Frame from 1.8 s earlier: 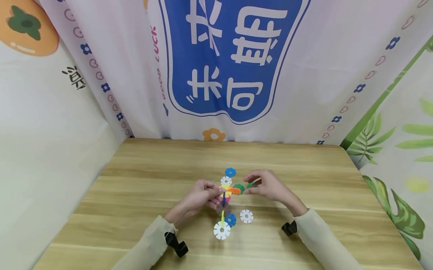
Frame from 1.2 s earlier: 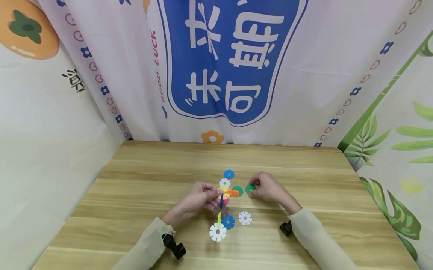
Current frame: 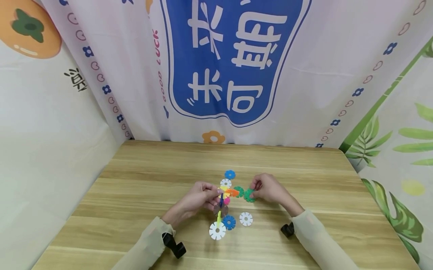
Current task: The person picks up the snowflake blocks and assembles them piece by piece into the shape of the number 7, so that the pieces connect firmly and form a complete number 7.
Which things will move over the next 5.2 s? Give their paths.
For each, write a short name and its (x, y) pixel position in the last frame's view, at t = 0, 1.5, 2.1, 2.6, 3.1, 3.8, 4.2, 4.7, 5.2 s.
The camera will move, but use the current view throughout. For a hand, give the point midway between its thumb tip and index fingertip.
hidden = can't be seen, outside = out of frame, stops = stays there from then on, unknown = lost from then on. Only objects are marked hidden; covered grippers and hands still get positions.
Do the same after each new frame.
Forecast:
multicolored snowflake block assembly: (224, 193) (225, 194) (223, 194) (228, 197) (228, 197) (228, 197) (227, 195) (215, 192) (214, 194)
dark green snowflake block: (250, 196) (243, 197) (241, 197) (244, 198) (244, 199) (243, 199) (242, 197) (230, 193) (231, 194)
left hand: (216, 195) (216, 195) (215, 195) (218, 198) (219, 201) (220, 199) (218, 197) (205, 195) (206, 195)
right hand: (245, 193) (238, 195) (237, 197) (239, 197) (239, 198) (239, 198) (239, 195) (240, 218) (238, 219)

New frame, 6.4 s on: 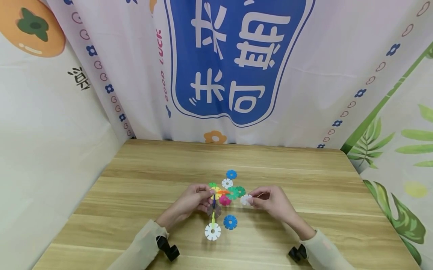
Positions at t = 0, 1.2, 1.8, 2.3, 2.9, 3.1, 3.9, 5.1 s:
multicolored snowflake block assembly: (216, 194) (218, 194) (219, 197) (221, 198) (218, 194) (220, 196) (220, 198) (209, 188)
dark green snowflake block: (233, 194) (234, 194) (235, 197) (238, 198) (234, 194) (236, 197) (236, 199) (225, 186)
white snowflake block: (246, 200) (246, 195) (245, 194) (246, 196) (244, 192) (246, 194) (245, 197) (234, 185)
left hand: (208, 195) (209, 196) (210, 199) (212, 199) (209, 195) (211, 197) (212, 199) (201, 189)
right hand: (243, 199) (241, 196) (239, 196) (242, 196) (241, 195) (241, 197) (240, 201) (232, 194)

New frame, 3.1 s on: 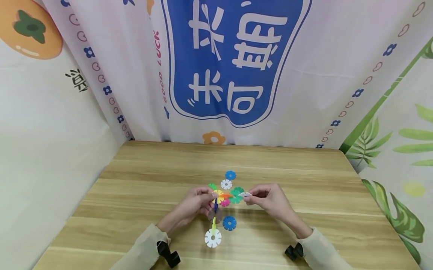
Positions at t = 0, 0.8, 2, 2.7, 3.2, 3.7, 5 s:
multicolored snowflake block assembly: (219, 197) (219, 199) (208, 188) (209, 190) (210, 190) (212, 193) (214, 195)
dark green snowflake block: (235, 197) (235, 200) (224, 187) (225, 188) (226, 190) (228, 192) (231, 195)
white snowflake block: (245, 195) (244, 198) (233, 186) (234, 188) (235, 188) (237, 191) (239, 195)
dark green snowflake block: (239, 191) (239, 191) (238, 192) (242, 196) (248, 190) (250, 190) (249, 196)
left hand: (210, 198) (211, 200) (200, 190) (201, 191) (203, 192) (205, 194) (206, 195)
right hand: (240, 198) (239, 202) (231, 194) (236, 194) (244, 189) (247, 188) (246, 195)

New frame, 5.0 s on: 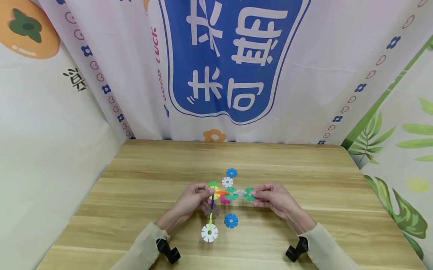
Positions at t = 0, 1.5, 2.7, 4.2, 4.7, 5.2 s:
multicolored snowflake block assembly: (215, 194) (216, 193) (207, 190) (193, 229) (198, 235) (202, 236)
dark green snowflake block: (231, 194) (232, 195) (224, 192) (205, 210) (209, 215) (214, 218)
white snowflake block: (240, 193) (240, 193) (233, 189) (209, 201) (214, 206) (219, 208)
dark green snowflake block: (250, 194) (249, 195) (242, 192) (215, 193) (219, 199) (225, 201)
blue snowflake block: (231, 221) (231, 221) (231, 221) (230, 220) (237, 215) (238, 189)
left hand: (207, 194) (208, 195) (201, 188) (205, 196) (211, 201) (216, 202)
right hand: (246, 193) (246, 195) (237, 190) (222, 218) (230, 211) (235, 187)

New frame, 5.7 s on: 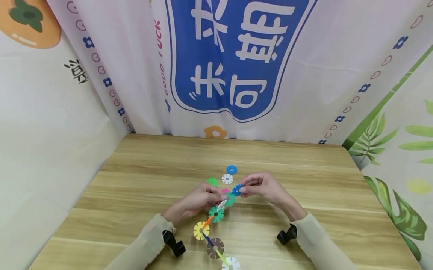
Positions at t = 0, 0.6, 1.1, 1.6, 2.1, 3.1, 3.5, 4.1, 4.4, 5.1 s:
multicolored snowflake block assembly: (202, 230) (200, 230) (200, 231) (198, 228) (189, 226) (194, 225) (197, 226) stops
dark green snowflake block: (216, 214) (216, 216) (217, 217) (214, 214) (203, 209) (209, 209) (212, 211) stops
white snowflake block: (223, 205) (224, 207) (224, 208) (221, 205) (209, 200) (215, 201) (218, 202) (221, 203) stops
dark green snowflake block: (229, 200) (231, 203) (232, 205) (229, 202) (217, 195) (223, 196) (226, 198) (229, 198) stops
blue snowflake block: (238, 191) (238, 194) (238, 197) (233, 194) (221, 186) (227, 188) (230, 190) (234, 191) stops
pink snowflake block: (225, 192) (225, 192) (225, 192) (225, 192) (226, 194) (242, 189) (246, 181) (244, 184) (243, 186) (242, 188)
left hand: (220, 200) (222, 201) (224, 201) (220, 200) (208, 194) (214, 195) (218, 197) stops
right hand: (234, 189) (236, 194) (235, 197) (231, 194) (219, 197) (236, 187) (240, 177) (238, 179) (238, 181) (237, 184)

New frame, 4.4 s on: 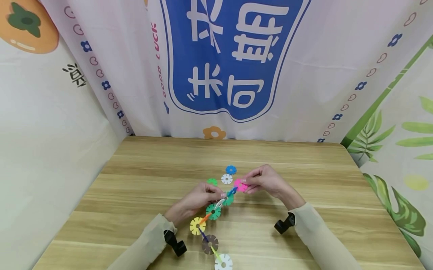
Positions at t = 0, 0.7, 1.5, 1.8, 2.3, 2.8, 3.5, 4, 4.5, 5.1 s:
dark green snowflake block: (228, 199) (228, 201) (224, 201) (222, 202) (222, 202) (222, 203) (222, 203) (226, 203) (228, 204) (227, 208)
pink snowflake block: (242, 185) (240, 187) (234, 187) (233, 188) (233, 189) (233, 189) (232, 189) (236, 189) (239, 191) (240, 195)
blue snowflake block: (231, 170) (231, 170) (231, 170) (231, 170) (230, 170) (237, 171) (247, 182) (246, 182) (245, 184) (246, 188)
right hand: (237, 181) (236, 184) (230, 171) (229, 168) (223, 171) (229, 173) (241, 179) (242, 182) (242, 183) (242, 187)

